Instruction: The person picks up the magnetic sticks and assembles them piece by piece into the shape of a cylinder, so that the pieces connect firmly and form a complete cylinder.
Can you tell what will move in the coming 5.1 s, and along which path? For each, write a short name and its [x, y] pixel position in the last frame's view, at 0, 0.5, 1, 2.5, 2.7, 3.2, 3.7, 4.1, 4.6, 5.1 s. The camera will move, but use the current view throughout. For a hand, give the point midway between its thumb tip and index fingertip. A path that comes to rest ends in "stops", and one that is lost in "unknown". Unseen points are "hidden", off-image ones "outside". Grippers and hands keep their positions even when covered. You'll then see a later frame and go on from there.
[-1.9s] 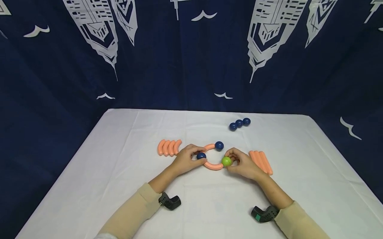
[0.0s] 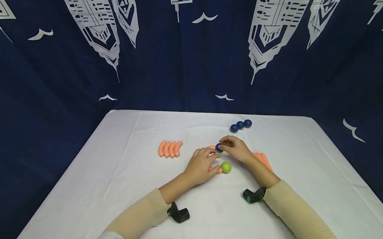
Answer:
green magnetic ball: [226, 167] [224, 171] [222, 175] [200, 164] [198, 164] [198, 161] [201, 157] [202, 155] [204, 152] [206, 147]
blue magnetic ball: [202, 159] [202, 159] [201, 153] [213, 147] [215, 150] [220, 156] [225, 155] [226, 153] stops
blue magnetic ball: [220, 147] [219, 144] [224, 154] [222, 168] [221, 172] [213, 177] [211, 174] [210, 172] [210, 170] [210, 166]
curved orange magnetic stick: [211, 148] [208, 149] [211, 150] [222, 156] [223, 159] [223, 169] stops
curved orange magnetic stick: [218, 171] [205, 165] [201, 160] [202, 152] [202, 152] [210, 153] [215, 152] [215, 150] [215, 149] [219, 147]
left hand: [224, 161] [241, 172] [230, 178] [208, 152] [209, 153] [216, 153] [222, 151] [222, 150] [216, 143] [187, 141]
right hand: [223, 144] [216, 149] [221, 149] [228, 157] [228, 160] [229, 169] [228, 154] [224, 151] stops

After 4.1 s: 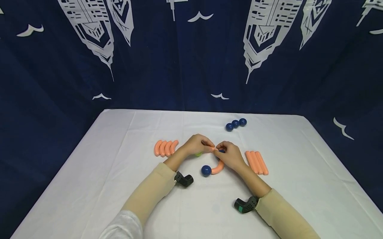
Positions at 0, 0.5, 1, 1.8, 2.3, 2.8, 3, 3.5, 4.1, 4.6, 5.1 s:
green magnetic ball: [198, 154] [200, 151] [202, 146] stops
curved orange magnetic stick: [173, 147] [173, 147] [173, 150] [178, 147] [186, 149] [191, 153] [192, 153] [193, 154] [196, 156] stops
left hand: [218, 149] [212, 142] [183, 141] [184, 148] [193, 147] [197, 152] [198, 153] [200, 152] stops

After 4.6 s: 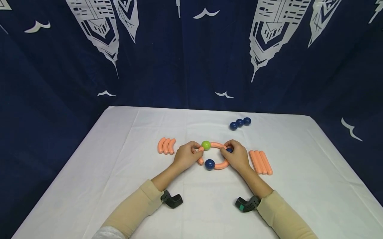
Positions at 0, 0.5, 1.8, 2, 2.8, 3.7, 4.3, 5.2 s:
blue magnetic ball: [229, 150] [229, 150] [223, 153] [222, 154] [224, 148] stops
blue magnetic ball: [209, 164] [210, 165] [200, 162] [198, 161] [204, 161] stops
curved orange magnetic stick: [223, 165] [223, 166] [213, 165] [211, 166] [217, 161] stops
curved orange magnetic stick: [200, 155] [200, 155] [194, 149] [194, 149] [196, 150] stops
right hand: [228, 148] [227, 148] [222, 149] [221, 150] [224, 146] [229, 145] [254, 149] [271, 157]

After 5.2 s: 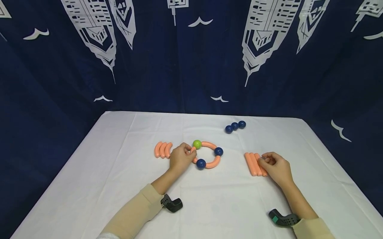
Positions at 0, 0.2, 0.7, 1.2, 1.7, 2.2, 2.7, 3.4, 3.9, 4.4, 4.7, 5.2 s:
straight orange magnetic stick: [262, 165] [265, 162] [266, 160] [255, 157] [239, 153] [224, 153] [209, 151] [202, 151] stops
left hand: [197, 151] [197, 151] [197, 150] [197, 150] [197, 150] [197, 150] [197, 150] [197, 150] [197, 150] [196, 149] [198, 154] [206, 158]
right hand: [266, 159] [267, 160] [269, 158] [256, 153] [240, 150] [226, 148] [213, 147] [206, 150] [204, 161] [204, 161] [204, 161] [209, 158]

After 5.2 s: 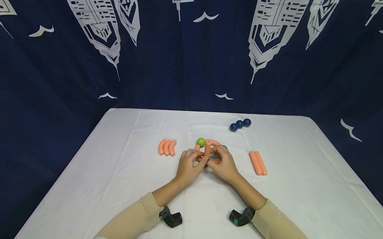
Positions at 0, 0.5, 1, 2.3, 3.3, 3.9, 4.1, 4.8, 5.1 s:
green magnetic ball: [201, 142] [201, 142] [206, 139] [215, 141] [218, 144] stops
blue magnetic ball: [224, 148] [223, 149] [225, 152] [218, 161] [215, 165] stops
blue magnetic ball: [205, 162] [206, 162] [200, 157] [197, 151] [196, 150] stops
curved orange magnetic stick: [217, 161] [217, 161] [213, 163] [207, 162] [204, 163] stops
curved orange magnetic stick: [214, 143] [214, 143] [216, 144] [222, 148] [224, 154] stops
curved orange magnetic stick: [197, 149] [197, 149] [197, 145] [206, 142] stops
straight orange magnetic stick: [207, 150] [207, 150] [203, 146] [201, 140] stops
left hand: [210, 157] [212, 160] [207, 156] [202, 151] [201, 151] [202, 148] [203, 146] stops
right hand: [213, 156] [225, 148] [224, 150] [225, 153] [222, 154] [241, 148] [251, 150] [266, 155] [266, 156]

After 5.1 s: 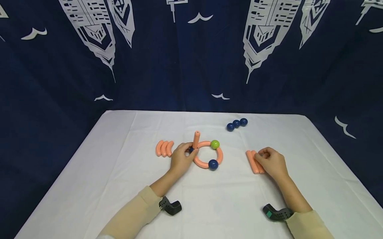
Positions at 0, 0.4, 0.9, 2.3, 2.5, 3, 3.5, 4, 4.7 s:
straight orange magnetic stick: [259, 162] [259, 162] [260, 162] [242, 152] [237, 152] [224, 150] [216, 151] [215, 154] [214, 154]
right hand: [262, 154] [260, 157] [261, 157] [245, 146] [239, 146] [228, 144] [222, 146] [219, 151] [215, 162]

